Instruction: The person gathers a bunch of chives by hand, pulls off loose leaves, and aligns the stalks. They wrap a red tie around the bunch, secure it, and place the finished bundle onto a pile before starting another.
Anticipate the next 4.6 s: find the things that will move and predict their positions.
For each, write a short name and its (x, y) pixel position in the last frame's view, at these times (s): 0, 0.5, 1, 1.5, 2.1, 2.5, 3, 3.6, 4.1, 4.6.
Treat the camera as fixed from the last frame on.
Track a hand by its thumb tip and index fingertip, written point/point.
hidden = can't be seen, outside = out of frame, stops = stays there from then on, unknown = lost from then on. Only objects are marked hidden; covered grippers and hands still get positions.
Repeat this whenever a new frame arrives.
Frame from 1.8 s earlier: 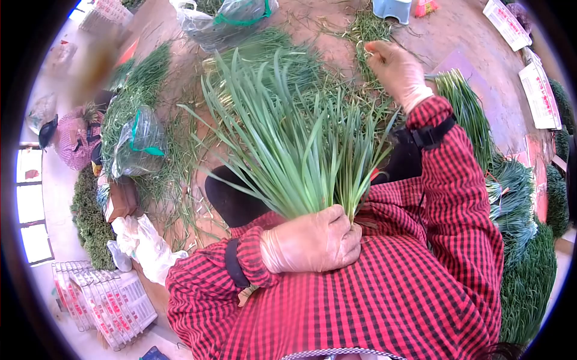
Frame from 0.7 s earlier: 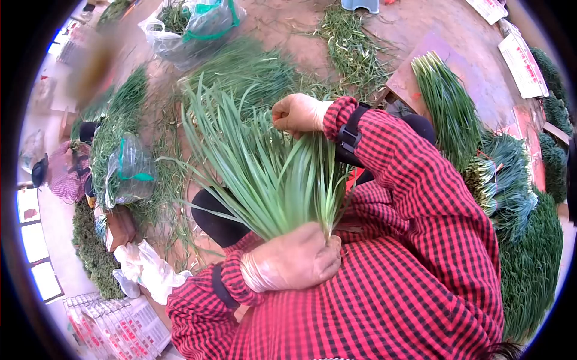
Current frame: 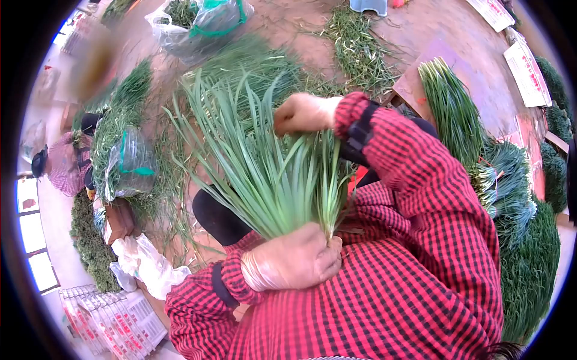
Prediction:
handful of green chives: (278, 184) (246, 146) (227, 117) (217, 180) (207, 180) (204, 186) (204, 187) (200, 190) (200, 190) (203, 194)
left hand: (323, 261)/(328, 256) (254, 162)/(248, 156) (194, 99)/(162, 70) (132, 154)/(134, 139) (155, 211)/(158, 200) (161, 228)/(161, 215) (161, 232)/(160, 219) (162, 241)/(159, 226) stops
right hand: (282, 132)/(278, 132) (349, 84)/(346, 50) (219, 141)/(209, 91) (268, 172)/(248, 147) (245, 219)/(221, 186) (259, 237)/(237, 220) (231, 193)/(226, 183) (217, 204)/(221, 197) (220, 212)/(219, 204) (212, 218)/(210, 211)

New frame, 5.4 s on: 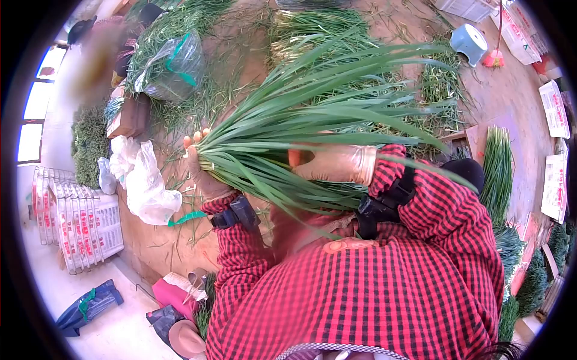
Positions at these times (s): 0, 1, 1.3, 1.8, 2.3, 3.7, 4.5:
handful of green chives: (284, 126) (261, 135) (266, 137) (258, 136) (261, 129) (264, 135) (263, 136)
left hand: (191, 151)/(189, 139) (185, 162)/(192, 150) (195, 167)/(204, 158) (191, 174)/(200, 163) (191, 173)/(198, 162) (196, 173)/(205, 163) (196, 174)/(204, 165)
right hand: (296, 177)/(302, 167) (383, 117)/(377, 118) (419, 116)/(418, 110) (338, 161)/(337, 156) (331, 164)/(338, 161) (400, 137)/(395, 129) (332, 171)/(334, 172)

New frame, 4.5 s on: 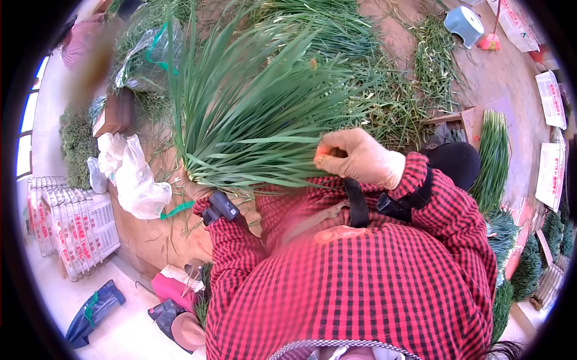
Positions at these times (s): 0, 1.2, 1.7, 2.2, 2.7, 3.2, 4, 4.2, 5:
handful of green chives: (248, 121) (253, 117) (255, 117) (252, 122) (251, 132) (245, 132) (366, 128) (378, 138) (355, 132)
left hand: (182, 166)/(189, 156) (182, 163)/(189, 154) (186, 164)/(194, 153) (180, 162)/(189, 151) (164, 166)/(172, 155) (152, 151)/(157, 149) (391, 70)/(381, 52) (393, 88)/(381, 72) (365, 92)/(356, 80)
right hand: (318, 161)/(321, 160) (323, 80)/(324, 74) (359, 68)/(361, 64) (342, 79)/(338, 72) (298, 128)/(290, 124) (289, 173)/(282, 156) (413, 45)/(401, 31) (397, 68)/(389, 27) (437, 14)/outside

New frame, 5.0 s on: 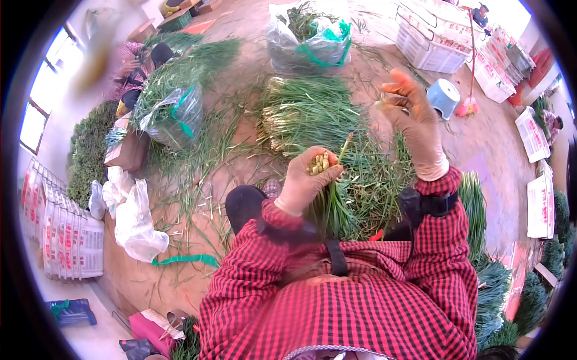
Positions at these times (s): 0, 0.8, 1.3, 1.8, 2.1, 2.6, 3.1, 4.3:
handful of green chives: (332, 198) (327, 203) (302, 203) (266, 176) (289, 183) (341, 188) (285, 158) (340, 180)
left hand: (339, 170)/(334, 161) (340, 175)/(335, 160) (304, 165)/(297, 138) (192, 161)/(189, 156) (248, 140)/(243, 134) (315, 124)/(306, 113) (187, 151)/(193, 151) (287, 146)/(283, 124)
right hand: (383, 110)/(393, 74) (335, 159)/(334, 152) (303, 166)/(291, 146) (368, 158)/(361, 139) (308, 167)/(288, 147) (351, 155)/(352, 149) (449, 163)/(451, 148) (309, 186)/(309, 138)

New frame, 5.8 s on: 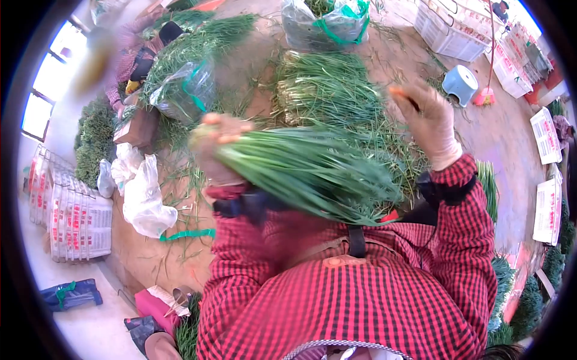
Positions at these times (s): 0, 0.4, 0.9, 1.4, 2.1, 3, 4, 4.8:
handful of green chives: (302, 166) (252, 183) (253, 187) (413, 155) (492, 191) hidden hidden hidden
left hand: (214, 133)/(214, 121) (159, 199)/(156, 192) (157, 201)/(156, 197) (407, 134)/(400, 107) (488, 188)/(473, 179) (480, 193)/(472, 189) (462, 198)/(462, 190) (469, 196)/(466, 196)
right hand: (395, 108)/(395, 90) (403, 148)/(403, 133) (364, 137)/(364, 120) (365, 167)/(428, 71) (490, 184)/(505, 175) (484, 178)/(490, 175) (489, 190)/(489, 187) (488, 187)/(486, 186)

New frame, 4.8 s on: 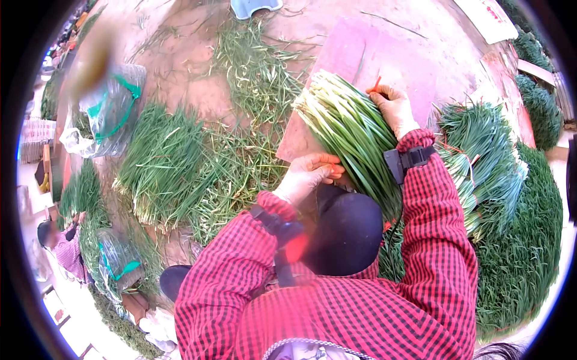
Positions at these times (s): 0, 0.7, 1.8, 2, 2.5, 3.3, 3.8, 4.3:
large bundle of trimmed chives: (353, 135) (351, 144) (353, 164) (351, 163) (354, 164) (343, 157) (339, 159) (377, 132)
red tie: (375, 86) (359, 99) (338, 148) (337, 149) (329, 140) (338, 155) (334, 160) (345, 132)
left hand: (333, 169)/(336, 159) (328, 174)/(334, 168) (334, 156)/(337, 158) (335, 147)/(335, 154) (335, 141)/(337, 145) (302, 145)/(284, 121) (252, 99)/(248, 88) (303, 118)/(308, 99)
right hand: (371, 94)/(368, 93) (361, 99)/(357, 100) (339, 143)/(333, 134) (338, 143)/(333, 133) (336, 150)/(335, 135) (342, 126)/(339, 126) (339, 134)/(336, 131) (359, 148)/(355, 149)

